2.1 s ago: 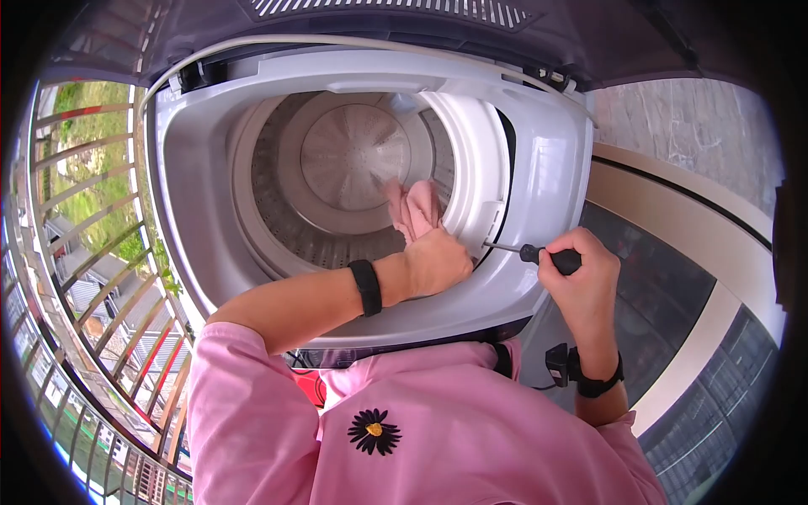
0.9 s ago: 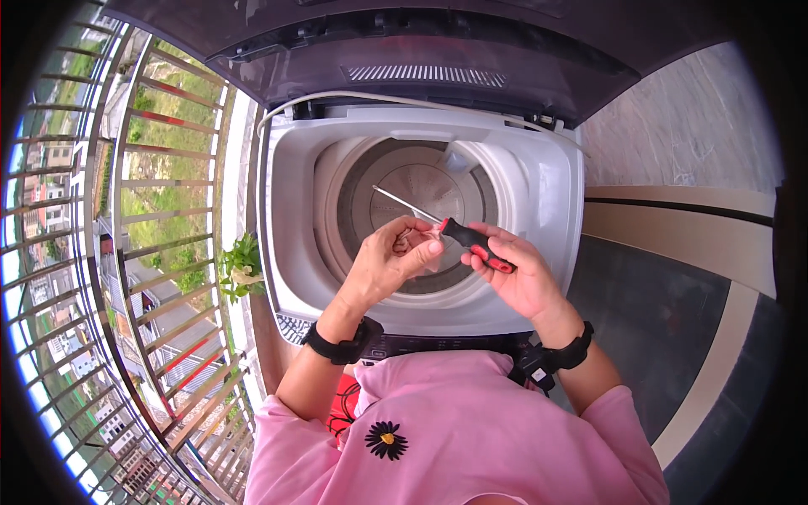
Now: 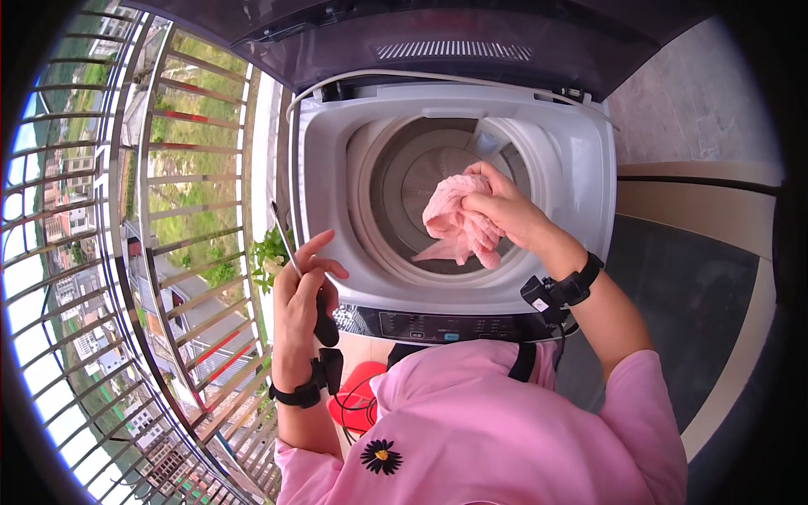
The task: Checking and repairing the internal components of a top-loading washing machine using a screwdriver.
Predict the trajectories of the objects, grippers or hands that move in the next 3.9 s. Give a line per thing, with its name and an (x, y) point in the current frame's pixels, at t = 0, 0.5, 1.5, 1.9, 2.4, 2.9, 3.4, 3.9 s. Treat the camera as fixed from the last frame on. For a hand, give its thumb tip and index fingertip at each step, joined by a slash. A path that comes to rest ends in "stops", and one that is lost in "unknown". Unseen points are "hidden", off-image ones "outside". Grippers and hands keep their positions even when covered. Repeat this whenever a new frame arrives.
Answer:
black and red screwdriver: (306, 280) (298, 273) (355, 249) (403, 227) (417, 219) (427, 226) (422, 237) (420, 236)
pink cloth: (460, 220) (394, 235) (473, 236) (458, 226) (467, 221) (469, 220) (473, 220) (445, 232)
left hand: (314, 274)/(326, 237) (307, 268)/(310, 253) (363, 245)/(374, 236) (399, 233)/(403, 229) (405, 231)/(403, 236) (403, 237)/(400, 243) (399, 243)/(392, 246) (391, 245)/(392, 243)
right hand: (463, 201)/(459, 183) (387, 265)/(376, 260) (416, 293)/(438, 290) (421, 280)/(444, 268) (422, 274)/(441, 271) (424, 278)/(446, 272) (437, 281)/(445, 267) (431, 279)/(417, 279)

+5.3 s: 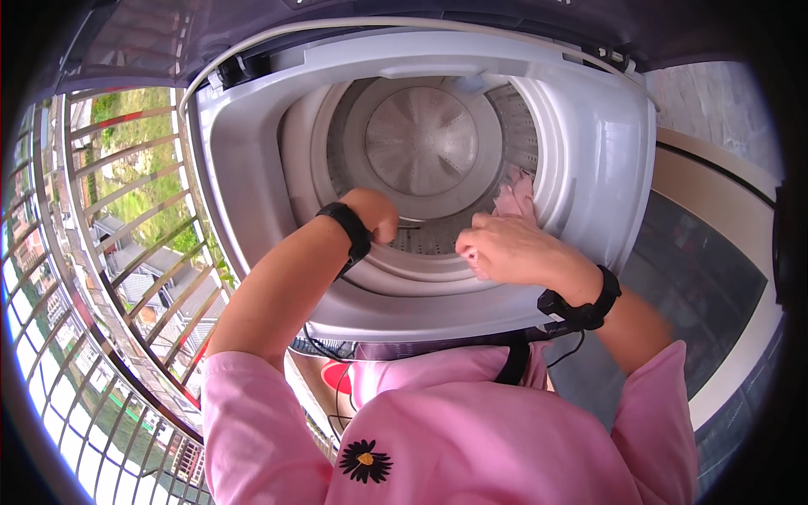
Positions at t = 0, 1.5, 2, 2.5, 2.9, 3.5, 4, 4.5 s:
black and red screwdriver: (400, 227) (397, 226) (401, 225) (421, 165) (395, 207) (622, 232) (589, 229) (526, 225)
pink cloth: (511, 208) (450, 226) (433, 228) (454, 186) (435, 186) (447, 248) (505, 288) (446, 260)
left hand: (371, 237)/(367, 235) (367, 238)/(364, 235) (374, 232)/(372, 232) (446, 204)/(421, 194) (437, 208)/(432, 202) (448, 274)/(455, 237) (490, 305)/(515, 300) (525, 290)/(531, 286)
right hand: (474, 260)/(478, 259) (424, 292)/(430, 282) (449, 239)/(447, 236) (468, 175)/(458, 173) (425, 298)/(426, 255) (614, 273)/(609, 241) (606, 256)/(601, 220) (540, 247)/(523, 222)

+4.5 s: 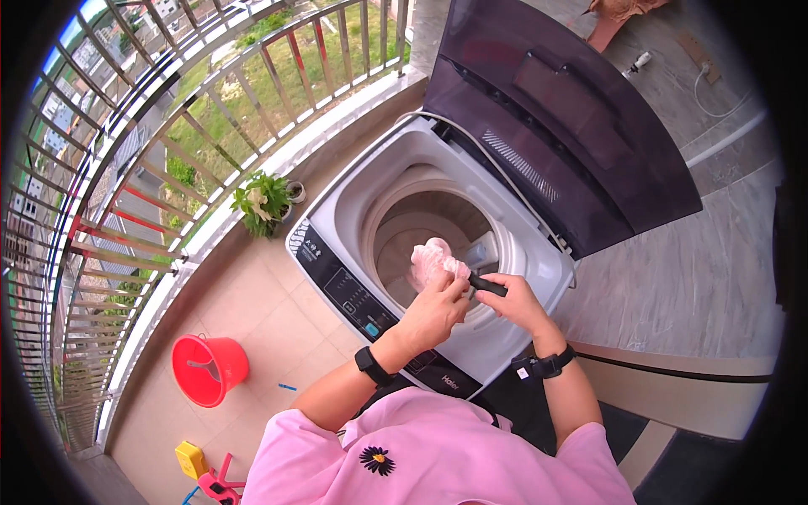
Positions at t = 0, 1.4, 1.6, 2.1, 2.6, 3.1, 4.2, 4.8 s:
black and red screwdriver: (477, 282) (378, 261) (384, 257) (402, 307) (473, 319) (451, 320) (416, 302) (488, 310)
pink cloth: (434, 264) (378, 254) (378, 272) (384, 282) (435, 315) (416, 310) (406, 299) (456, 309)
left hand: (454, 318)/(461, 312) (371, 229)/(365, 205) (379, 221)/(374, 205) (381, 229)/(372, 211) (385, 225)/(378, 206) (385, 229)/(374, 208) stops
right hand: (478, 294)/(474, 285) (387, 269)/(382, 266) (388, 262)/(382, 255) (412, 308)/(400, 306) (484, 317)/(475, 318) (461, 317)/(453, 319) (427, 301)/(417, 296) (505, 306)/(492, 306)

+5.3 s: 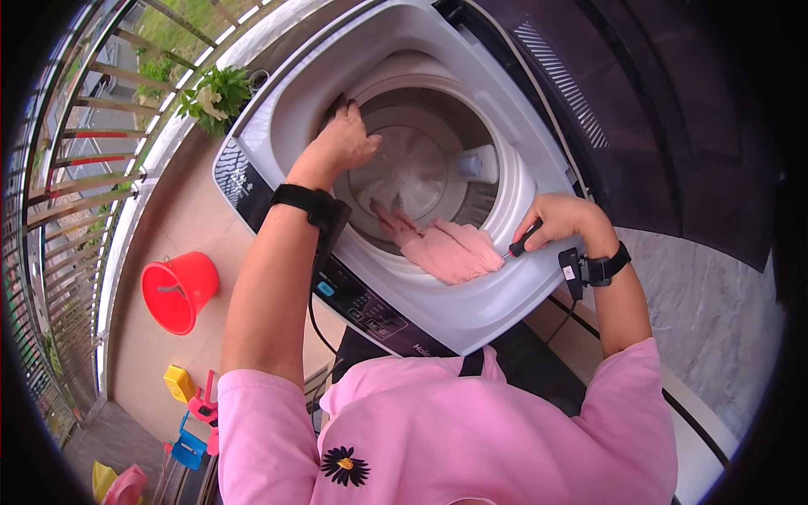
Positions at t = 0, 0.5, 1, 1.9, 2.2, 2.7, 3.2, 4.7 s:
black and red screwdriver: (516, 249) (521, 238) (520, 238) (455, 260) (509, 243) (428, 258) (430, 235) (413, 318)
pink cloth: (449, 250) (466, 242) (459, 242) (406, 256) (455, 230) (389, 252) (372, 210) (187, 270)
left hand: (376, 139)/(346, 105) (380, 143)/(346, 107) (379, 150)/(344, 113) (382, 168)/(345, 126) (383, 148)/(344, 115) (382, 144)/(342, 112) (384, 129)/(353, 109) (157, 277)/(179, 234)
right hand: (529, 251)/(516, 243) (534, 246)/(522, 232) (532, 249)/(523, 231) (475, 265)/(463, 250) (522, 256)/(512, 239) (441, 268)/(434, 252) (438, 248)/(432, 234) (419, 339)/(411, 317)

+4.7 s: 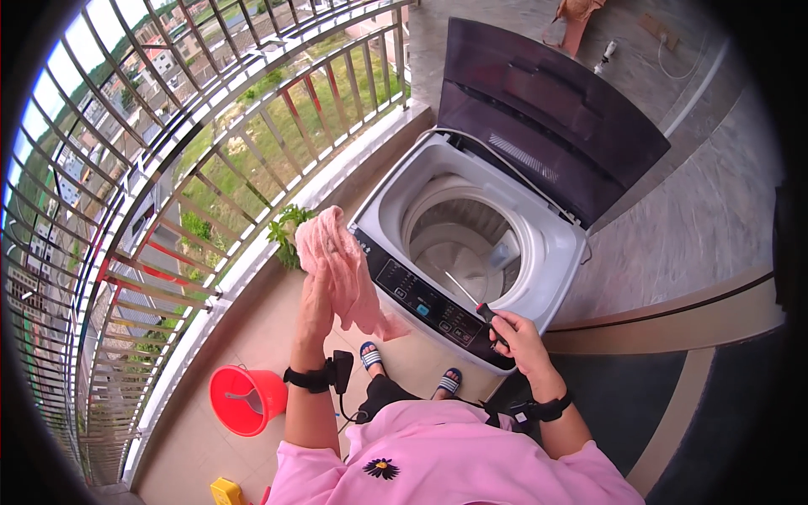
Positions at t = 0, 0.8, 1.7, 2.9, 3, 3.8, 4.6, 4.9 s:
black and red screwdriver: (485, 312) (493, 250) (408, 204) (507, 267) (507, 263) (484, 230) (467, 216) (531, 272)
pink cloth: (343, 271) (416, 202) (443, 188) (434, 214) (435, 213) (445, 206) (437, 211) (445, 204)
left hand: (326, 266)/(338, 254) (404, 181)/(429, 179) (437, 194)/(455, 200) (451, 226)/(459, 207) (449, 224)/(456, 204) (448, 192)/(461, 196) (448, 229)/(451, 220) (451, 225)/(454, 216)
right hand: (492, 322)/(484, 317) (473, 254)/(465, 244) (403, 221)/(408, 196) (498, 279)/(507, 277) (498, 276)/(508, 273) (480, 238)/(475, 224) (467, 225)/(469, 193) (525, 290)/(520, 270)

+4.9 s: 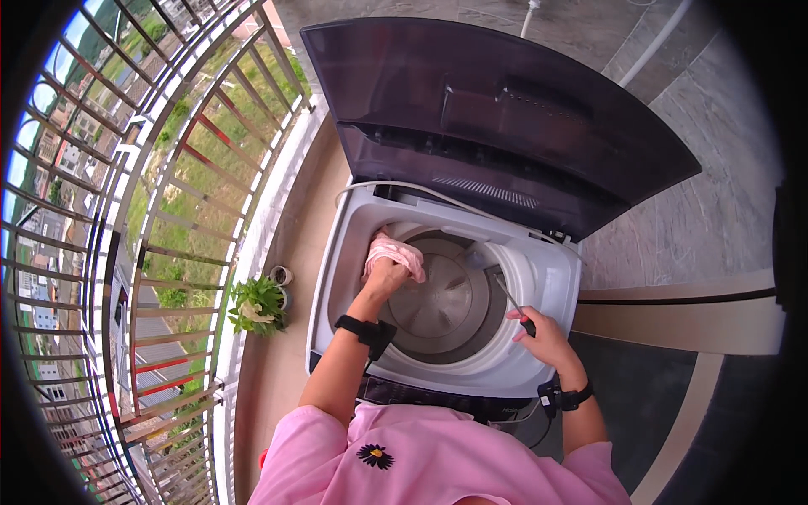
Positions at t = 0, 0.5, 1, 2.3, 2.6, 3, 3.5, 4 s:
black and red screwdriver: (523, 317) (648, 461) (465, 239) (425, 259) (426, 259) (422, 240) (412, 246) (413, 246)
pink cloth: (394, 255) (388, 252) (393, 247) (389, 251) (387, 249) (388, 245) (380, 270) (336, 288)
left hand: (411, 279)/(410, 265) (400, 256)/(399, 264) (405, 259)/(403, 261) (410, 254)/(390, 231) (407, 260)/(389, 232) (403, 264)/(397, 257) (392, 282)/(401, 278) (375, 292)/(367, 265)
right hand: (521, 340)/(509, 319) (634, 478)/(635, 457) (460, 255)/(445, 238) (421, 266)/(411, 233) (425, 266)/(414, 236) (421, 245)/(409, 221) (412, 256)/(399, 227) (414, 253)/(398, 226)

